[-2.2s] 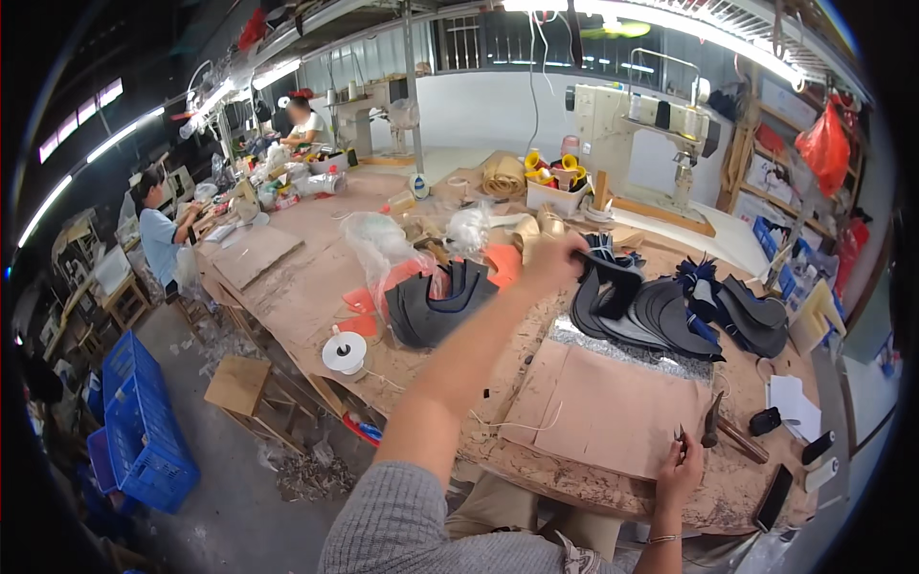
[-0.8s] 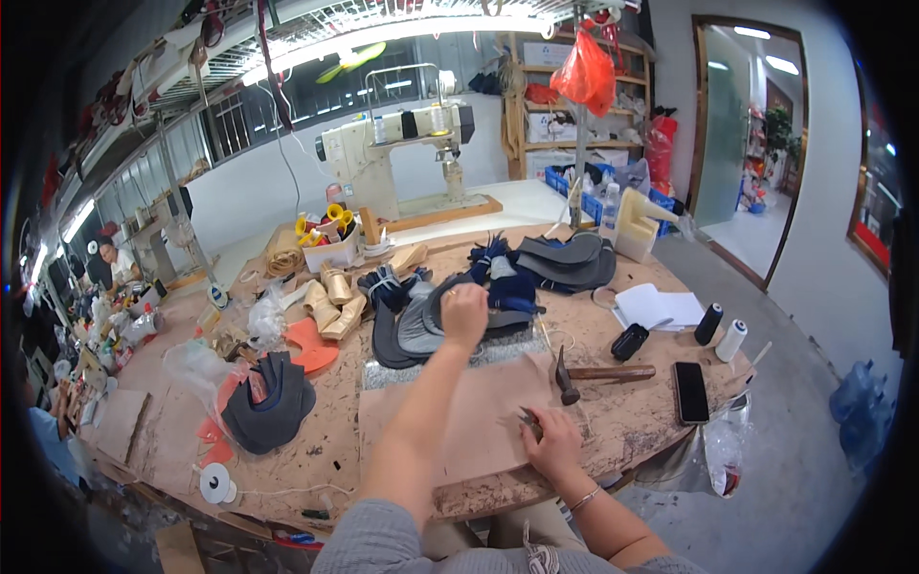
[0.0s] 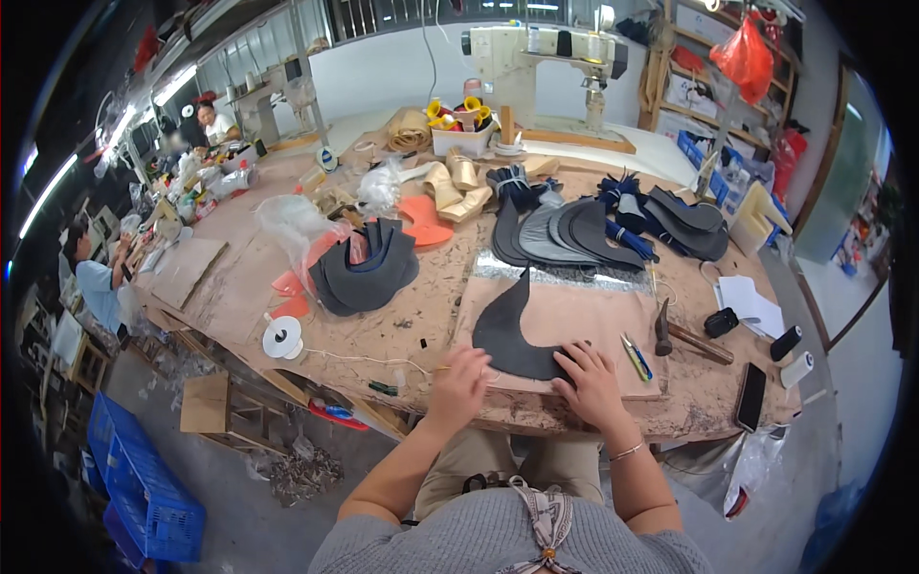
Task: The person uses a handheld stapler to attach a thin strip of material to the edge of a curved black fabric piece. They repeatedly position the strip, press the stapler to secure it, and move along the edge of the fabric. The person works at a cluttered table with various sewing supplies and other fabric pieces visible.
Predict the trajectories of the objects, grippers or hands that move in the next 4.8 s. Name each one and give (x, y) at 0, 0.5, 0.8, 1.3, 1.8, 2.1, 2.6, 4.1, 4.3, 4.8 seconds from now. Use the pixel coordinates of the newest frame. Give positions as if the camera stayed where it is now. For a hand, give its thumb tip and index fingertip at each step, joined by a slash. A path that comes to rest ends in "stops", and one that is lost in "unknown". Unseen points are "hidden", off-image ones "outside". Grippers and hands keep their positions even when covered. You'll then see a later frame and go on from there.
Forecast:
hammer with wooden handle: (681, 333) (681, 333) (681, 333) (681, 333) (678, 335) (683, 329) (664, 334) (643, 339) (646, 344) (644, 330)
thin white tape strip: (388, 363) (388, 363) (433, 377) (459, 349) (490, 363) (494, 362) (481, 361) (471, 357) (477, 354) (469, 352)
left hand: (489, 378)/(489, 360) (487, 390)/(483, 388) (493, 372)/(485, 366) (470, 336)/(470, 334) (566, 369)/(562, 368) (577, 365)/(575, 363) (572, 372)/(572, 370) (570, 370)/(577, 367) (566, 375)/(578, 370) (566, 377)/(575, 370)
right hand: (553, 385)/(559, 358) (542, 392)/(557, 361) (542, 394)/(558, 361) (539, 396)/(557, 362) (650, 326)/(664, 319) (649, 312)/(664, 317) (620, 327)/(627, 341) (602, 332)/(609, 344) (606, 333)/(612, 346) (606, 325)/(612, 340)

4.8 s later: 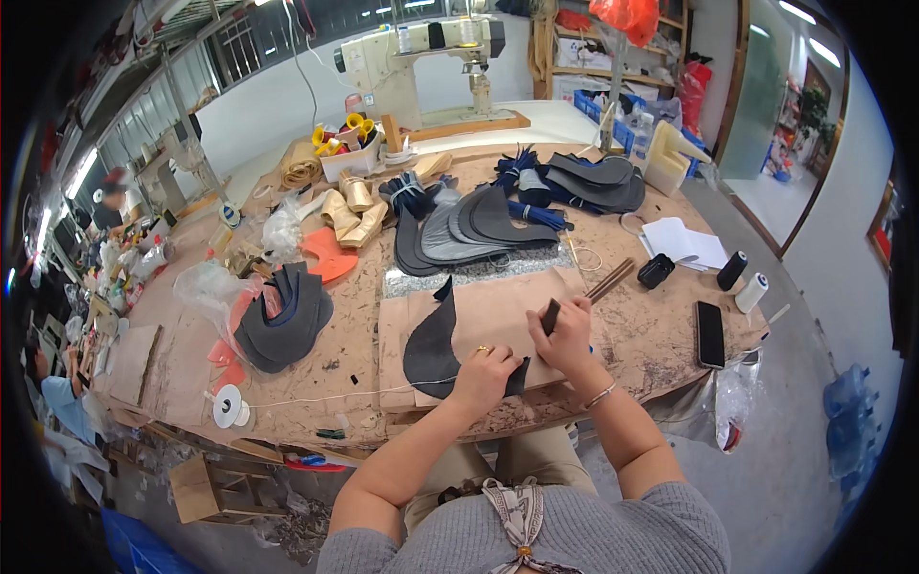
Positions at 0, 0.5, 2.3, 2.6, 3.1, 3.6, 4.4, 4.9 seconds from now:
curved black fabric piece: (432, 356) (433, 355) (448, 355) (446, 354) (457, 361) (457, 355) (465, 368) (462, 362)
hammer with wooden handle: (572, 309) (574, 313) (553, 292) (553, 292) (547, 301) (571, 286) (578, 351) (582, 349)
thin white tape strip: (373, 393) (370, 392) (371, 401) (368, 402) (371, 407) (372, 409) stops
right hand: (530, 313)/(542, 325) (528, 319)/(540, 331) (524, 313)/(531, 310) (521, 313)/(528, 312) (519, 318)/(528, 315) (537, 295)/(546, 295) (553, 365)/(572, 360) (548, 359)/(563, 357)

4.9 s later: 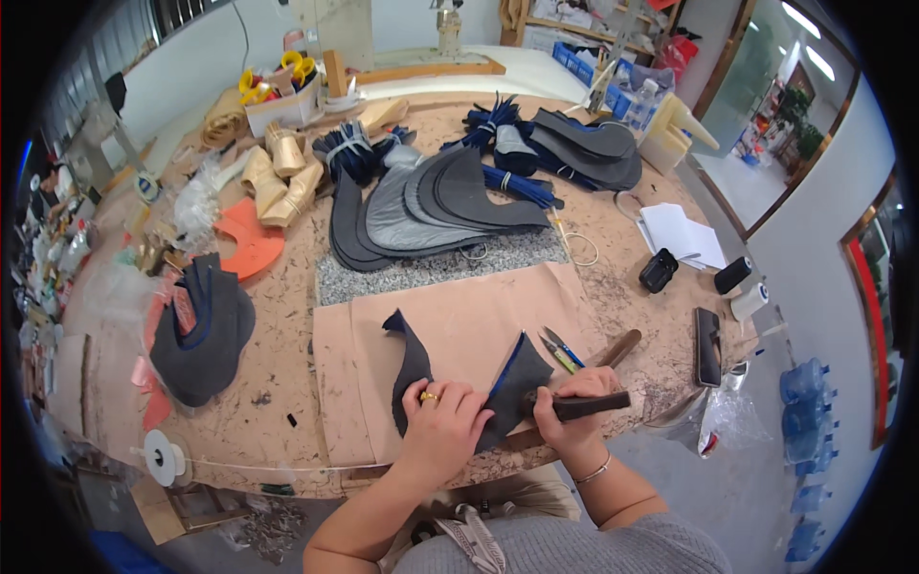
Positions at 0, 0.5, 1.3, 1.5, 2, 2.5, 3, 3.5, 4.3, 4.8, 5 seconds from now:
curved black fabric piece: (424, 390) (409, 375) (414, 362) (410, 361) (417, 352) (419, 341) (425, 335) (424, 328) (429, 313) (424, 360) (419, 388)
hammer with wooden handle: (589, 390) (574, 356) (575, 356) (573, 355) (574, 354) (574, 356) (575, 354) (576, 319) (582, 322) (606, 331) (603, 333)
thin white tape strip: (323, 468) (296, 459) (306, 450) (302, 450) (310, 426) (315, 412) (314, 410) (310, 407) (309, 397) (306, 441) (314, 457)
left hand: (486, 415)/(483, 398) (489, 361)/(482, 360) (481, 366)/(485, 359) (480, 365)/(478, 360) (495, 352)/(489, 351) (499, 351)/(496, 343) (511, 337)/(506, 331) (504, 328)/(504, 320) (509, 320)/(507, 316) (511, 340)/(505, 334) (510, 364)/(504, 354)
right hand: (537, 390)/(559, 392) (516, 372)/(537, 369) (517, 370)/(537, 366) (516, 370)/(536, 366) (518, 367)/(538, 362) (515, 369)/(538, 364) (517, 369)/(536, 364) (525, 326)/(544, 321) (530, 327)/(548, 323) (558, 331)/(574, 336) (552, 336)/(568, 343)

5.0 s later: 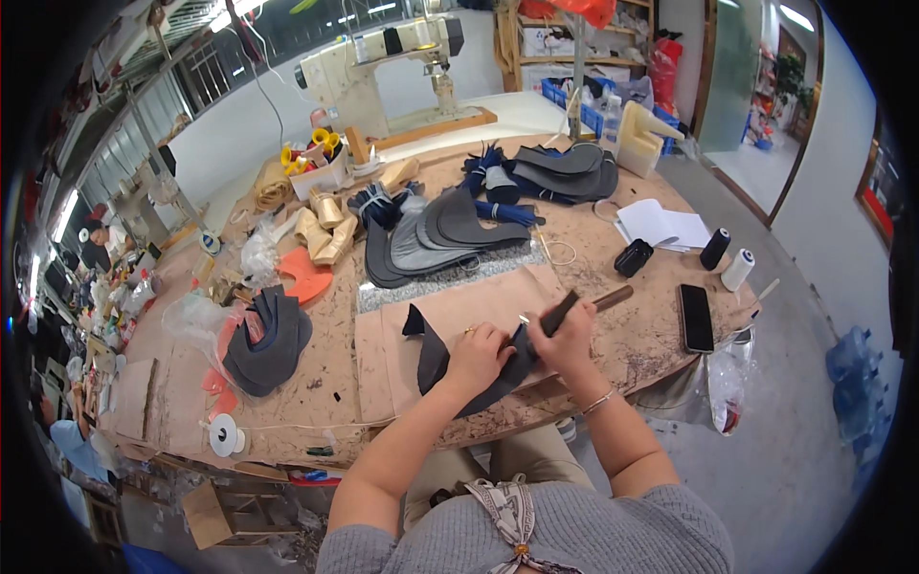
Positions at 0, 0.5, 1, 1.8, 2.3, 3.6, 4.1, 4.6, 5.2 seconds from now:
curved black fabric piece: (439, 370) (443, 369) (445, 369) (441, 361) (441, 362) (439, 362) (438, 356) (451, 354) (450, 357)
hammer with wooden handle: (574, 310) (567, 306) (568, 305) (552, 291) (551, 300) (537, 308) (546, 297) (541, 298) (539, 302)
left hand: (510, 348)/(505, 340) (510, 353)/(508, 346) (512, 353)/(513, 345) (506, 363)/(516, 353) (507, 358)/(513, 354) (498, 365)/(497, 364) (491, 365)/(492, 365) (498, 360)/(499, 357) (497, 359)/(496, 356)
right hand: (533, 317)/(546, 321) (527, 316)/(539, 315) (530, 315)/(542, 315) (520, 312)/(532, 313) (523, 316)/(535, 315) (509, 326)/(522, 327) (508, 316)/(519, 318) stops

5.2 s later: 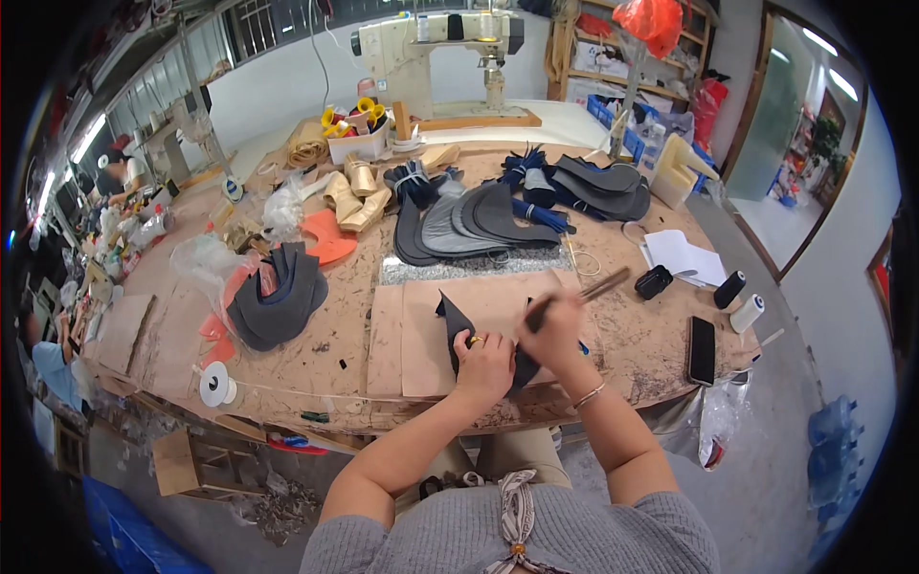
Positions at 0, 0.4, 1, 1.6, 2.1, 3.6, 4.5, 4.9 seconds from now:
curved black fabric piece: (465, 344) (466, 343) (496, 356) stops
hammer with wooden handle: (563, 304) (567, 306) (555, 301) (544, 308) (544, 308) (544, 308) (575, 303) (558, 308)
thin white tape strip: (366, 399) (364, 401) (361, 409) (361, 409) (361, 409) (361, 409) (410, 399) (390, 405)
left hand: (506, 354)/(506, 352) (495, 358)/(503, 355) (442, 304)/(438, 295) (341, 309)/(340, 305) (338, 310)/(338, 306) (631, 542)/(634, 539) (499, 405)/(512, 390) (531, 400)/(541, 378)
right hand: (521, 315)/(533, 313) (517, 315)/(527, 318) (517, 307)/(535, 298) (339, 567)/(329, 546) outside (706, 208)/(706, 204) (514, 302)/(530, 290) (527, 317)/(538, 299)

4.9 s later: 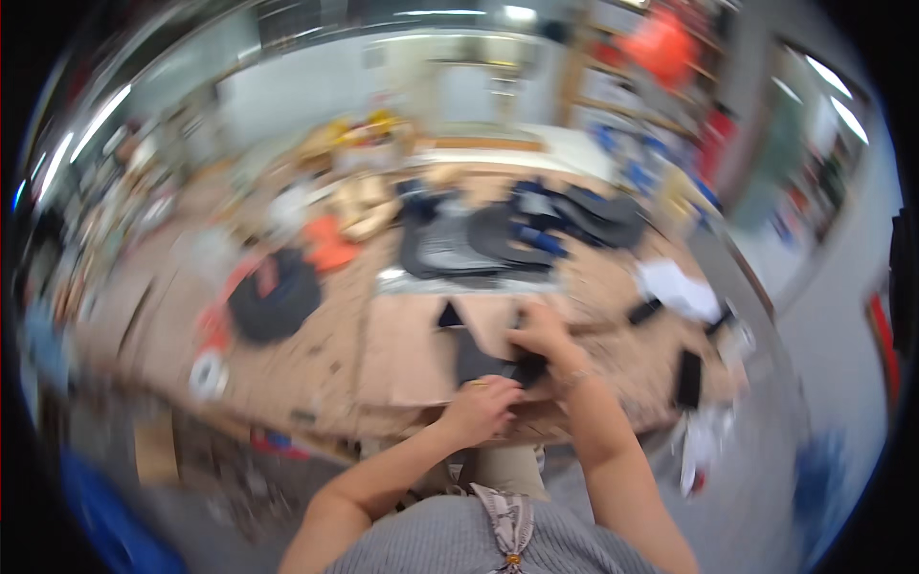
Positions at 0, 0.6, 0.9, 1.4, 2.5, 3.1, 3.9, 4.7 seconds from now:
curved black fabric piece: (485, 364) (468, 367) (464, 373) (464, 373) (473, 386) (472, 392) (492, 388) (500, 382)
hammer with wooden handle: (538, 327) (551, 337) (555, 338) (559, 340) (543, 329) (545, 325) (541, 327) (554, 324)
thin white tape strip: (370, 413) (349, 403) (358, 403) (361, 372) (337, 363) (332, 366) (344, 400) hidden
left hand: (510, 416)/(519, 395) (489, 375)/(484, 351) (443, 410)/(438, 393) (365, 374)/(362, 370) (467, 371)/(473, 368) (466, 371)/(468, 371) (479, 369)/(484, 368) (490, 371)/(499, 365)
right hand: (508, 336)/(520, 319) (507, 342)/(521, 336) (510, 345)/(525, 340) (515, 344)/(529, 339) (500, 343)/(512, 340) (486, 336)/(499, 333) (506, 338)/(516, 335) (522, 328)/(529, 326)

